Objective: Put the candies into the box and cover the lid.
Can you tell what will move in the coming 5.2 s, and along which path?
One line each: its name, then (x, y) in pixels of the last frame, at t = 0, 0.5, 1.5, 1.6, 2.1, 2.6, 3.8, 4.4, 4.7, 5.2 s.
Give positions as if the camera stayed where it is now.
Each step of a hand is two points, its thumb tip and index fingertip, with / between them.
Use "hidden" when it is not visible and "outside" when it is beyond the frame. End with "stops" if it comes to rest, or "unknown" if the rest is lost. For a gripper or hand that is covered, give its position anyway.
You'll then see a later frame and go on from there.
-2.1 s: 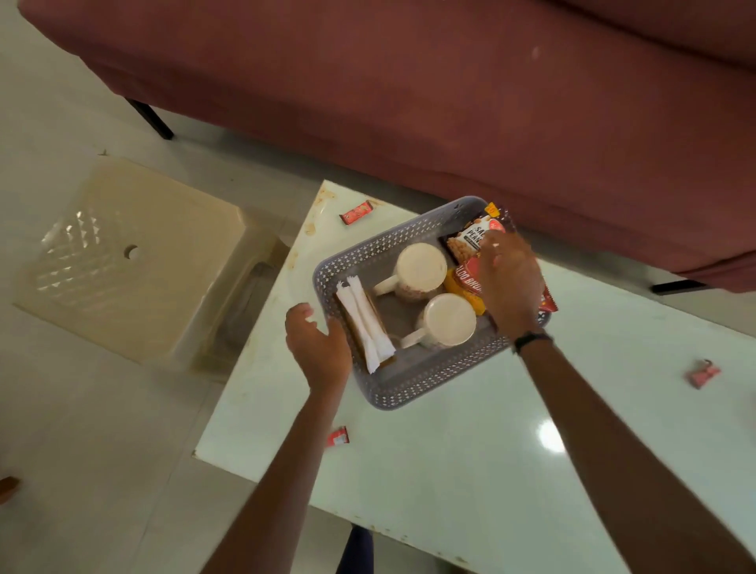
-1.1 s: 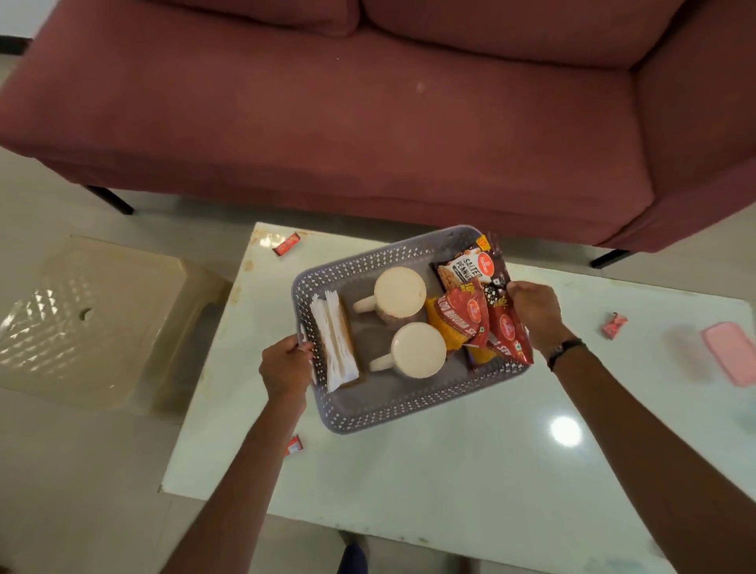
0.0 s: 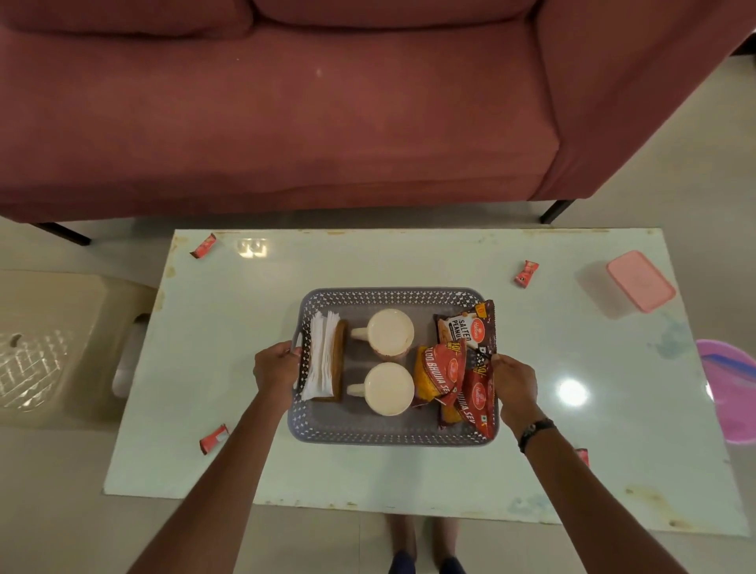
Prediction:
grey perforated plastic tray with mugs and snacks: (393, 367) (389, 356) stops
pink plastic lid: (640, 281) (640, 281) (640, 281) (640, 281) (621, 303) (612, 358) (627, 352) stops
small clear plastic box: (621, 291) (621, 291) (621, 291) (621, 291) (609, 311) (584, 363) (545, 353) stops
red wrapped candy: (582, 457) (582, 457) (582, 457) (582, 457) (582, 457) (582, 457) (582, 457) (589, 426) (563, 352) (560, 346)
left hand: (298, 351)/(301, 347) (296, 344)/(293, 337) (547, 316)/(547, 294) (581, 317)/(576, 296) (608, 328)/(593, 318) (569, 327)/(582, 338) (539, 362)/(533, 366) (569, 417)/(562, 410) (547, 336)/(543, 330) (526, 267)/(516, 261)
right hand: (494, 359)/(478, 365) (494, 347)/(479, 351) (607, 314)/(616, 294) (627, 305)/(647, 280) (619, 326)/(638, 293) (614, 368)/(614, 340) (644, 373)/(667, 357) (592, 432)/(587, 418) (570, 356)/(574, 340) (590, 356)/(580, 348)

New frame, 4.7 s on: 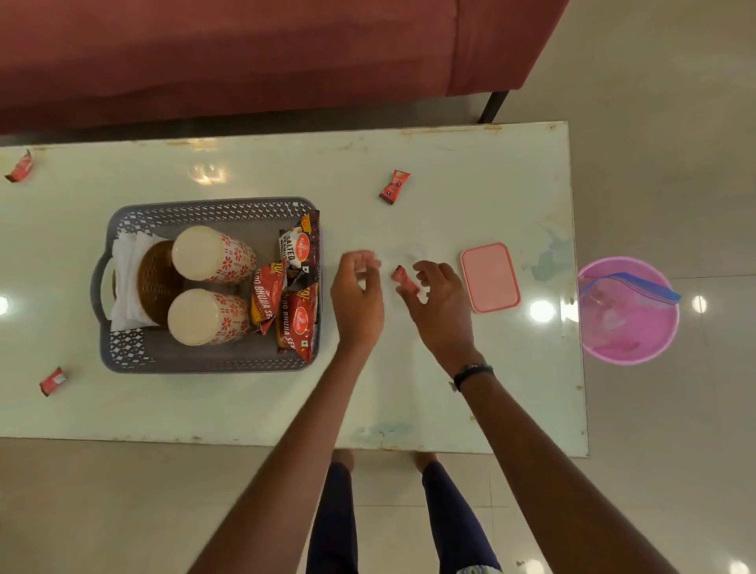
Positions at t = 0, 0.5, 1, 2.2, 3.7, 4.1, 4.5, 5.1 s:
red wrapped candy: (395, 186) (400, 179) (400, 267) (408, 292) stops
red wrapped candy: (53, 381) (53, 381) (53, 381) (47, 381) (48, 300) (5, 301) (163, 286) (389, 273)
red wrapped candy: (20, 167) (20, 167) (20, 167) (20, 167) (58, 292) (31, 294) (204, 290) (444, 282)
left hand: (371, 263)/(373, 255) (392, 179)/(384, 172) (406, 273)/(403, 275) (44, 402)/(26, 385) (42, 303)/(35, 304) (9, 298)/(5, 305) (174, 288)/(161, 284) (395, 276)/(382, 273)
right hand: (404, 284)/(415, 266) (429, 284)/(421, 275) (436, 282)/(426, 273) (45, 324)/(25, 323) (58, 287)/(51, 283) (4, 291)/(8, 288) (188, 293)/(181, 291) (442, 271)/(438, 271)

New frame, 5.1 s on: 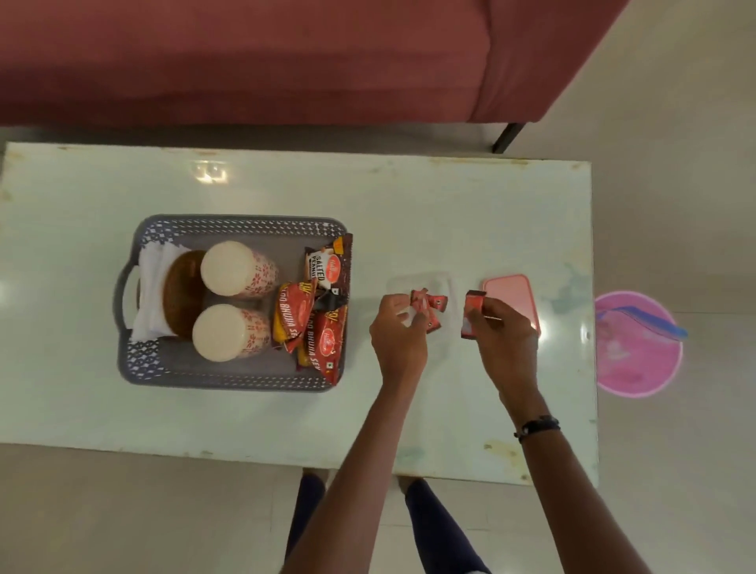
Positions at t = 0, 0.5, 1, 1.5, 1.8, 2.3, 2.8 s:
pink plastic lid: (510, 301) (507, 300) (468, 304) (431, 305) (431, 306) (428, 306) (424, 315)
small clear plastic box: (422, 302) (422, 302) (425, 305) (426, 312) (427, 312) (426, 312) (421, 319)
red wrapped candy: (472, 312) (427, 313) hidden hidden hidden hidden hidden
left hand: (426, 305)/(412, 300) (412, 315)/(403, 295) (409, 317)/(405, 294) (415, 312)/(408, 297) (413, 315)/(407, 309) (407, 283)/(403, 279) (400, 293)/(397, 274)
right hand: (474, 303)/(468, 302) (484, 318)/(525, 287) (474, 302)/(496, 276) (458, 307)/(456, 290) (450, 310)/(454, 298) (449, 288)/(447, 277) (449, 325)/(453, 298)

